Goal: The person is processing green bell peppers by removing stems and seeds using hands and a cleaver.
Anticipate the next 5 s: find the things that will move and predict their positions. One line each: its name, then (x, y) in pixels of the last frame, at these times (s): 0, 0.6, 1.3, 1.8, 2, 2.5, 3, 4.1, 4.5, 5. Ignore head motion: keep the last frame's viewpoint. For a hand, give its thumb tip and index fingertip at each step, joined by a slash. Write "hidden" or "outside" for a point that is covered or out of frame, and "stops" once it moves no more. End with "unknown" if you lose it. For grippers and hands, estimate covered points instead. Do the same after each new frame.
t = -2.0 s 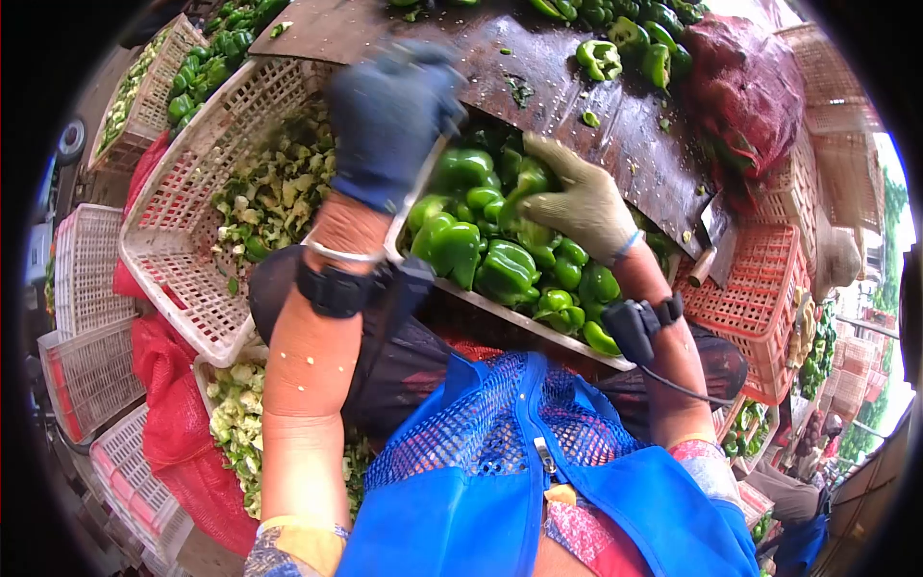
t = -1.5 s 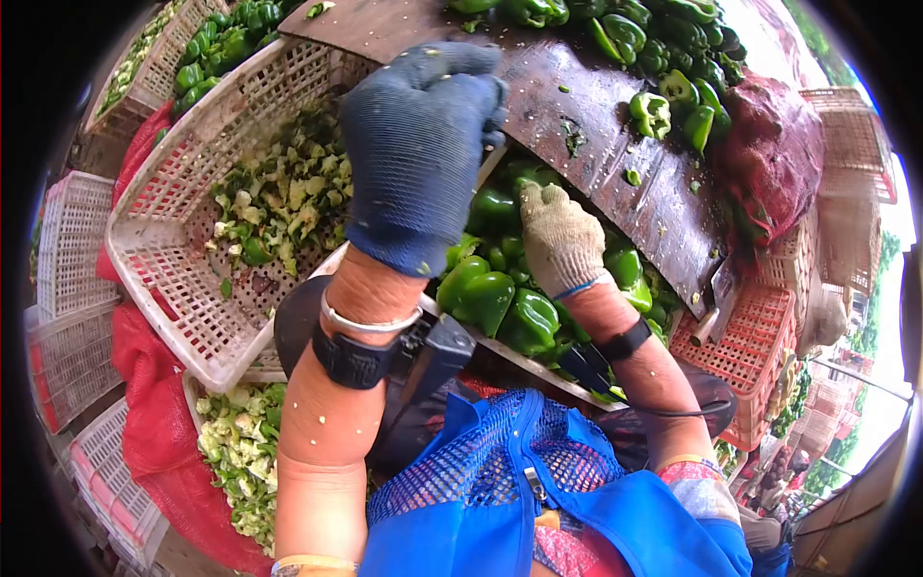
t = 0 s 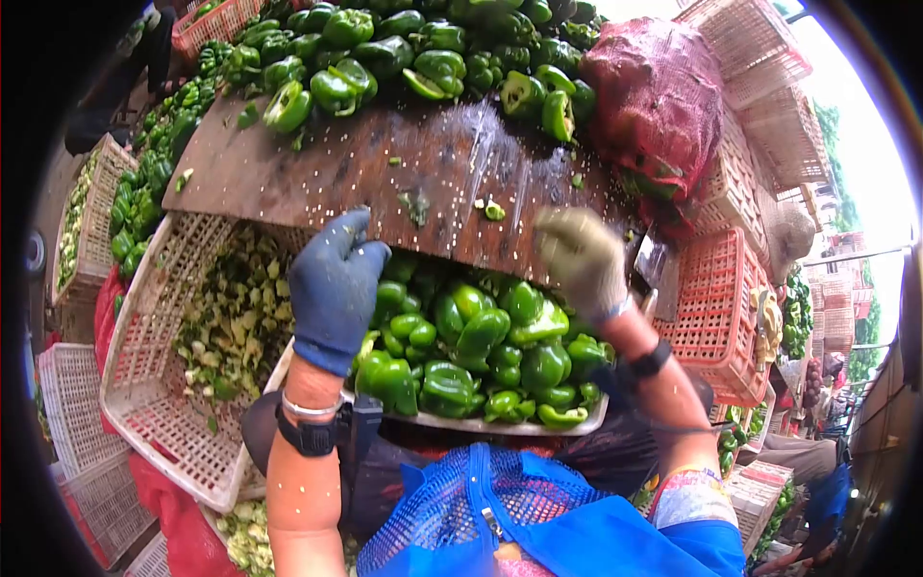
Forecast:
green pepper half with pale core: (558, 115) (489, 240) (478, 356) (473, 360) (491, 374) hidden hidden hidden hidden hidden
lobed green pepper half: (521, 95) (521, 95) (521, 95) (521, 95) (521, 95) (521, 95) (521, 95) (493, 300) (485, 327) (588, 320)
left hand: (373, 248)/(360, 213) (457, 241)/(446, 220) (473, 349)/(470, 331) (466, 329)/(466, 309) (389, 239)/(384, 217) (314, 213)/(283, 178) (290, 208)/(263, 180) (499, 314)/(509, 287) (494, 354)/(497, 339) (283, 225)/(256, 205)
right hand: (541, 246)/(540, 221) (524, 251)/(511, 229) (473, 355)/(457, 341) (474, 379)/(469, 329) (505, 398)/(508, 344) (588, 415)/(624, 373) (586, 398)/(598, 387) (524, 324)/(513, 270) (499, 359)/(488, 325) (578, 377)/(606, 318)

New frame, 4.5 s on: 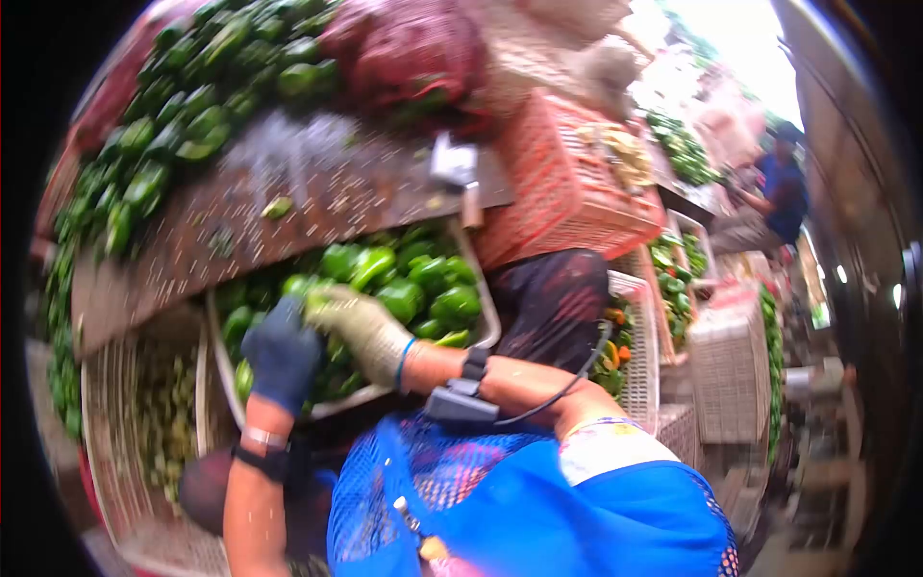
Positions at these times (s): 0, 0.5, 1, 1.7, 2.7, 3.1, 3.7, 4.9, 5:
lobed green pepper half: (312, 303) (387, 242) hidden hidden hidden hidden hidden hidden hidden
small green pepper half: (297, 81) (297, 81) (297, 81) (299, 130) hidden hidden hidden hidden hidden
green pepper half with stem: (208, 124) (208, 124) (208, 124) (208, 124) (208, 124) (208, 124) (208, 124) (247, 167) (242, 208)
left hand: (311, 317)/(308, 304) (131, 311)/(114, 309) (158, 304)/(126, 286) (208, 279)/(195, 253) (231, 291)/(219, 266) (230, 283)/(218, 268) (178, 305)/(168, 294) (198, 260)/(164, 238) (210, 254)/(173, 221)
right hand: (311, 318)/(299, 298) (355, 288)/(349, 224) (351, 361)/(303, 323) (302, 128)/(295, 122) (428, 315)/(442, 267) (424, 297)/(431, 250) (288, 304)/(292, 292) (251, 168)/(242, 158) (243, 214)/(236, 197)

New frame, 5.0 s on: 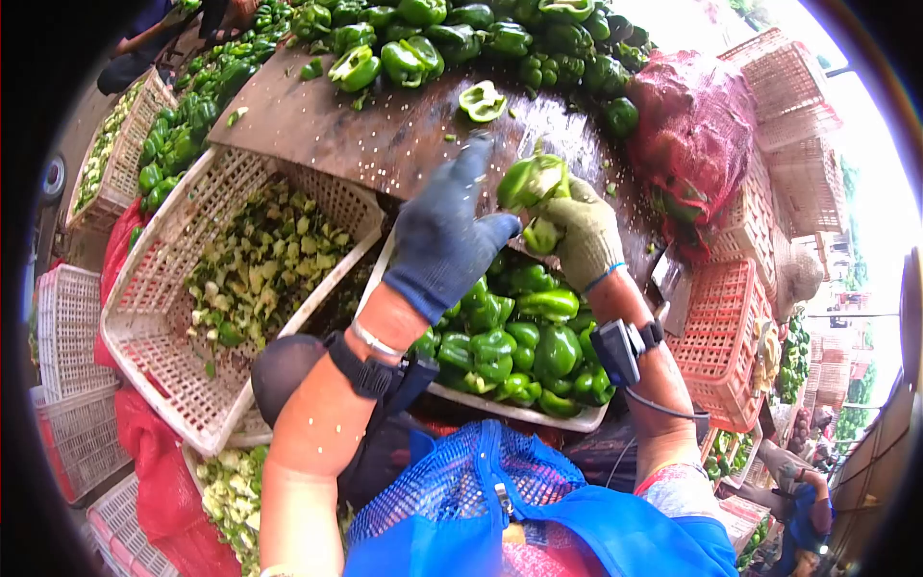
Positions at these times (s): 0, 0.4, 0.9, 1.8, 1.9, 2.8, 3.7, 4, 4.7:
green pepper half with stem: (534, 188) (522, 312) (499, 347) hidden hidden hidden hidden hidden hidden
hollow green pepper half: (482, 101) (482, 101) (482, 101) (482, 101) (479, 101) (531, 337) hidden hidden hidden
large green pepper half: (424, 56) (424, 56) (424, 56) (424, 56) (424, 56) (424, 56) (424, 56) (415, 57) (550, 146)
large green pepper half: (402, 63) (402, 63) (402, 63) (402, 63) (402, 63) (402, 63) (402, 63) (396, 68) (440, 119)
left hand: (497, 209)/(485, 143) (508, 319)/(524, 277) (498, 297)/(492, 292) (318, 169)/(307, 143) (333, 169)/(321, 143) (527, 317)/(533, 280) (328, 166)/(311, 139) (380, 175)/(376, 142) (481, 192)/(483, 183)
right hand: (543, 201)/(536, 173) (531, 333)/(517, 281) (513, 335)/(494, 301) (478, 110)/(501, 87) (478, 95)/(493, 76) (524, 328)/(503, 276) (486, 150)/(497, 126) (399, 49)/(415, 46) (576, 159)/(560, 134)

